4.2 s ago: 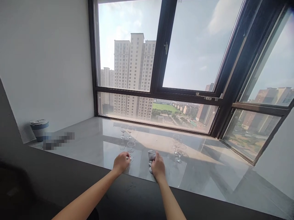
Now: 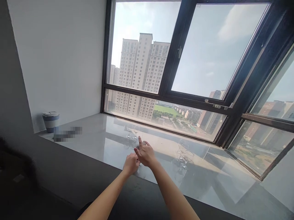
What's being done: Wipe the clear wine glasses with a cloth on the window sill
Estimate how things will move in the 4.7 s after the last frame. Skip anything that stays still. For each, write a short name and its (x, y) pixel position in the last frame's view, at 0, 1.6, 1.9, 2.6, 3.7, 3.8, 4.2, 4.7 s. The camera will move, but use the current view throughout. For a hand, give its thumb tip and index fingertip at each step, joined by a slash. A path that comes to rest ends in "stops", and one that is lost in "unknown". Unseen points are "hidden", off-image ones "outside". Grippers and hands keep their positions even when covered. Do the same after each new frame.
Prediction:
grey cloth: (141, 147) (144, 139) (139, 149) (133, 158) (140, 159) stops
clear wine glass: (140, 152) (140, 150) (137, 150) (125, 147) (163, 139) (169, 140) (174, 144) (174, 144)
left hand: (139, 160)/(140, 158) (140, 161)/(141, 161) (138, 158)/(140, 159) (132, 150)/(132, 151) (142, 162)/(140, 155) stops
right hand: (135, 148)/(139, 137) (149, 134)/(148, 133) (145, 142)/(141, 145) (140, 148)/(139, 147) (159, 137)/(164, 128) (166, 140)/(169, 130) (171, 142)/(172, 133) (173, 142)/(172, 134)

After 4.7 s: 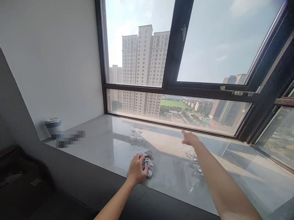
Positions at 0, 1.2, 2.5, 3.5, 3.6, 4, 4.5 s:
grey cloth: (148, 164) (144, 163) (148, 167) (156, 155) (151, 145) (137, 148) (138, 146)
clear wine glass: (133, 131) (133, 131) (131, 142) (140, 152) (142, 152) (139, 155) (138, 154)
left hand: (147, 168)/(147, 161) (140, 163)/(142, 156) (134, 152)/(135, 151) (143, 164)/(143, 167) (143, 165)/(144, 168) (143, 166)/(145, 163) (142, 166)/(145, 163)
right hand: (184, 142)/(182, 132) (147, 163)/(146, 153) (155, 165)/(154, 157) (162, 158)/(166, 148) (158, 152)/(160, 140) (140, 152)/(139, 138) (132, 148)/(137, 138)

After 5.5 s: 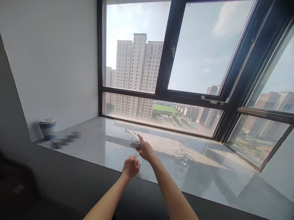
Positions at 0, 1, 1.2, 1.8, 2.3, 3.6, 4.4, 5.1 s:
grey cloth: (135, 142) (138, 140) (144, 143) (142, 154) hidden (146, 162) (148, 162) (151, 166)
clear wine glass: (137, 150) (137, 150) (141, 151) (131, 152) (125, 147) (134, 149) (137, 148) (141, 148)
left hand: (138, 162)/(138, 166) (138, 161)/(138, 166) (138, 162)/(138, 166) (135, 156)/(137, 158) (131, 153)/(134, 151) (136, 158)/(138, 158) (134, 159)/(138, 157) (134, 158)/(136, 159)
right hand: (139, 149)/(139, 134) (142, 145)/(144, 135) (144, 145)/(149, 139) (146, 150)/(149, 146) unknown

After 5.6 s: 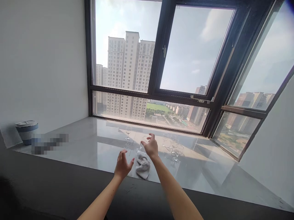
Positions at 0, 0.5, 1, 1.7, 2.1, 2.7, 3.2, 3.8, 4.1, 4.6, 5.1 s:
grey cloth: (143, 166) (143, 166) (143, 166) (143, 166) (145, 161) (150, 159) (151, 161) (149, 164) (149, 164) (148, 166) (145, 166)
clear wine glass: (145, 144) (167, 143) (167, 146) stops
clear wine glass: (128, 133) (128, 133) (128, 133) (128, 133) (128, 133) (128, 137) (129, 142) (131, 152) stops
left hand: (132, 158)/(129, 152) (132, 158)/(130, 155) (131, 158)/(130, 154) (131, 158)/(130, 154) (129, 149)/(127, 145) unknown
right hand: (143, 141)/(149, 134) (165, 141)/(165, 132) (167, 143)/(165, 133) (150, 151)/(149, 143) (147, 164)/(145, 155) (148, 164)/(145, 155) (148, 164)/(145, 155) (149, 163)/(147, 155) (149, 163)/(147, 156) (148, 164)/(149, 155) (149, 165)/(148, 154)

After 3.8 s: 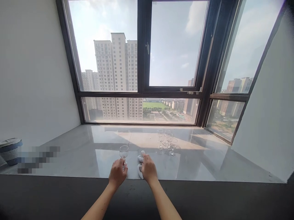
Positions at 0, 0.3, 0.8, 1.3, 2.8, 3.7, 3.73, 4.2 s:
grey cloth: (141, 164) (141, 164) (141, 166) (140, 166) (137, 169) (118, 152) (117, 153) (116, 155)
right hand: (145, 163)/(142, 155) (145, 163)/(142, 156) (144, 164)/(144, 155) (146, 165)/(143, 153) (142, 167)/(142, 155) (122, 154)/(119, 143) (121, 153)/(120, 142) (116, 152)/(119, 140)

